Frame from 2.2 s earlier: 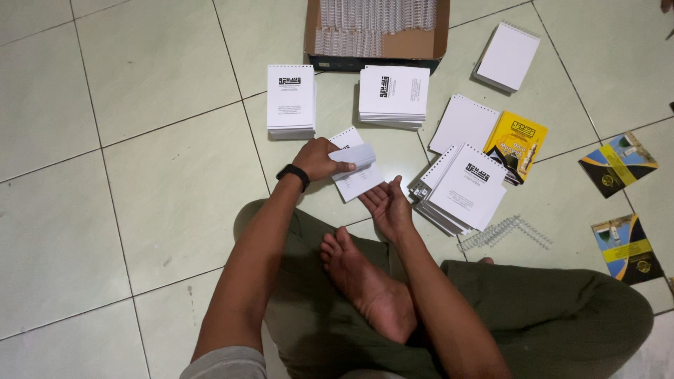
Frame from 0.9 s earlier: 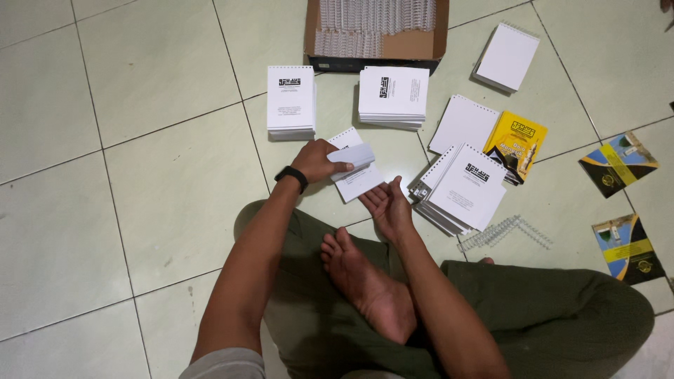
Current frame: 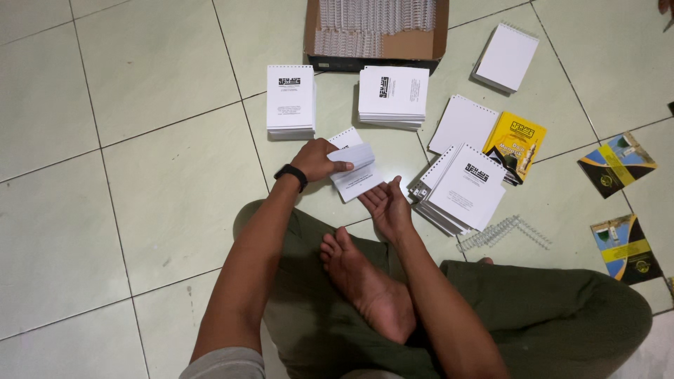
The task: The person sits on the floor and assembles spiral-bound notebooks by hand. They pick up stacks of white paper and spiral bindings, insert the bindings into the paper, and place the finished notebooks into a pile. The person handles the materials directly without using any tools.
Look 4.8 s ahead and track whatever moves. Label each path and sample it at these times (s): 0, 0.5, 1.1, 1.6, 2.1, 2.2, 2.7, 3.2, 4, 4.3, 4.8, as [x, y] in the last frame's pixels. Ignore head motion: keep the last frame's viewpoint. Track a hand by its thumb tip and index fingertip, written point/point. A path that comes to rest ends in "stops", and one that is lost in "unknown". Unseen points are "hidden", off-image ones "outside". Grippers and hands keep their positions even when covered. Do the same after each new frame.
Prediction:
thin stack of white punched pages: [356, 165] [355, 166] [352, 166] [352, 164] [351, 164] [352, 163] [342, 160] [327, 139] [337, 142] [344, 160] [355, 173]
set of white punched pages: hidden hidden hidden hidden hidden hidden hidden [412, 201] [462, 180] stops
left hand: [351, 169]/[345, 165] [351, 169]/[344, 165] [352, 171]/[344, 167] [352, 175]/[346, 169] [352, 183]/[348, 173] [353, 182]/[348, 172] [346, 176]/[340, 161] [319, 164]/[316, 147] [335, 169]/[330, 151] [344, 183]/[342, 169] [356, 189]/[355, 179]
right hand: [399, 175]/[371, 178] [375, 186]/[385, 169] [375, 187]/[377, 175] [366, 171]/[376, 166] [367, 177]/[378, 166] [373, 178]/[389, 168] [364, 175]/[375, 169] [437, 216]/[448, 201] [470, 181]/[475, 169] [395, 159]/[359, 167] [408, 179]/[370, 171]

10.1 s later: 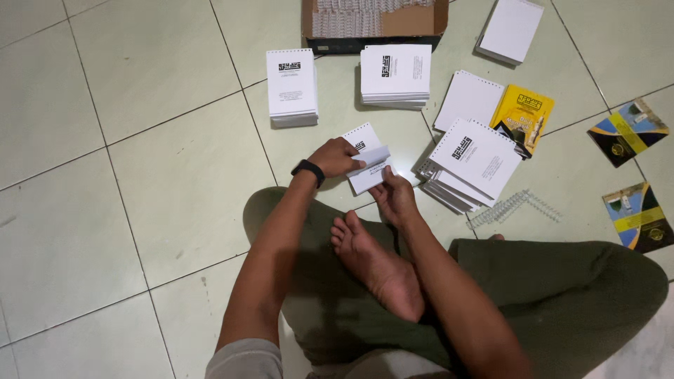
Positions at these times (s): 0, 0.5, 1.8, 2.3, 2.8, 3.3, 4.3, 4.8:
left hand: [365, 165]/[363, 164] [366, 167]/[364, 164] [363, 170]/[375, 164] [356, 168]/[379, 162] [362, 169]/[379, 161] [362, 168]/[380, 159] [362, 166]/[384, 152] [363, 169]/[384, 154]

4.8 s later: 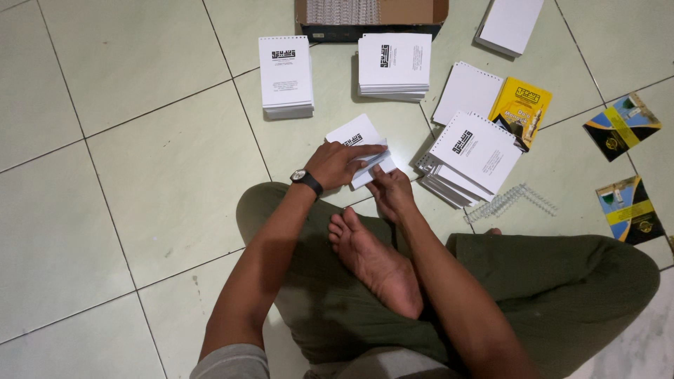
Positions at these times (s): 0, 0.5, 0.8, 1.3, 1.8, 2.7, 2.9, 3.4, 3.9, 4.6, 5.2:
thin stack of white punched pages: [359, 146] [360, 146] [360, 146] [359, 146] [360, 147] [360, 145] [358, 144] [336, 133] [349, 131] [346, 127] [368, 131]
set of white punched pages: hidden hidden hidden hidden hidden hidden hidden [400, 178] [489, 150] stops
left hand: [362, 163]/[383, 148] [361, 162]/[383, 147] [360, 162]/[382, 146] [361, 162]/[382, 146] [363, 163]/[384, 148] [364, 162]/[387, 148] [366, 171]/[378, 163] [321, 153]/[340, 130] [334, 149]/[336, 118] [340, 152]/[347, 131] [358, 141]/[347, 111]
right hand: [375, 164]/[373, 159] [380, 161]/[375, 157] [377, 162]/[373, 157] [376, 165]/[374, 159] [374, 162]/[373, 158] [376, 164]/[373, 159] [372, 166]/[373, 161] [403, 188]/[407, 191] [488, 171]/[488, 173] [438, 179]/[419, 184] [376, 150]/[382, 132]

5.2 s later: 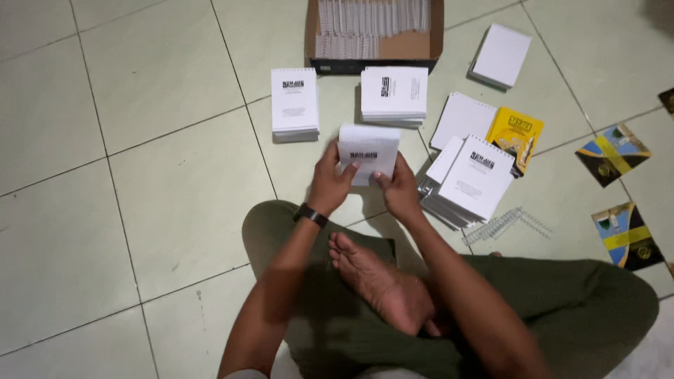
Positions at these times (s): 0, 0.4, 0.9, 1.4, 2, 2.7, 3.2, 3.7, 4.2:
thin stack of white punched pages: [368, 155] [367, 162] [383, 164] [483, 177] [497, 179] [489, 178] [485, 180] [477, 186] [477, 188]
staggered pile of white page sets: [463, 188] [463, 188] [463, 188] [463, 188] [477, 191] [475, 188] [474, 190] [470, 190] [469, 193]
left hand: [358, 164]/[348, 136] [352, 169]/[351, 155] [374, 172]/[360, 158] [454, 186]/[440, 163] [515, 138]/[465, 175] [476, 117]/[466, 163] [418, 179]/[432, 187] [417, 179]/[445, 171] [414, 179]/[429, 190]
right hand: [375, 173]/[380, 156] [375, 174]/[380, 160] [405, 190]/[418, 176] [499, 181]/[525, 170] [547, 160]/[501, 169] [546, 162]/[506, 183] [467, 109]/[472, 140] [458, 125]/[458, 158] [484, 117]/[480, 142]

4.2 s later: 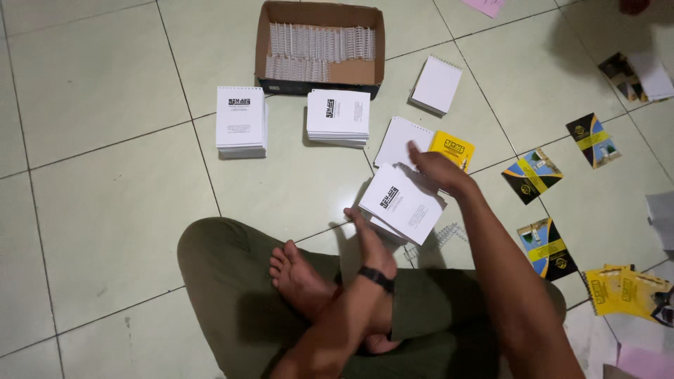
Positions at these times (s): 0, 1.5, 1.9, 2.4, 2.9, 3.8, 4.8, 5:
thin stack of white punched pages: [401, 203] [396, 203] [383, 195] [378, 191] stops
staggered pile of white page sets: [399, 208] [395, 207] [382, 201] [378, 195] stops
thick stack of white punched pages: [240, 120] [240, 120] [240, 120] [246, 120] [245, 129] [257, 154] [261, 162] [263, 163]
left hand: [339, 195]/[362, 206] [396, 196]/[386, 198] [372, 161]/[345, 157] [241, 118]/[214, 129] [249, 129]/[240, 139] [254, 181]/[230, 133] [267, 189]/[263, 154] [268, 196]/[266, 156]
right hand: [408, 138]/[411, 161] [399, 181]/[404, 197] [407, 183]/[403, 189] [260, 117]/[288, 125] [237, 133]/[253, 134] [261, 181]/[270, 139] [258, 166]/[285, 166] [261, 166]/[288, 167]

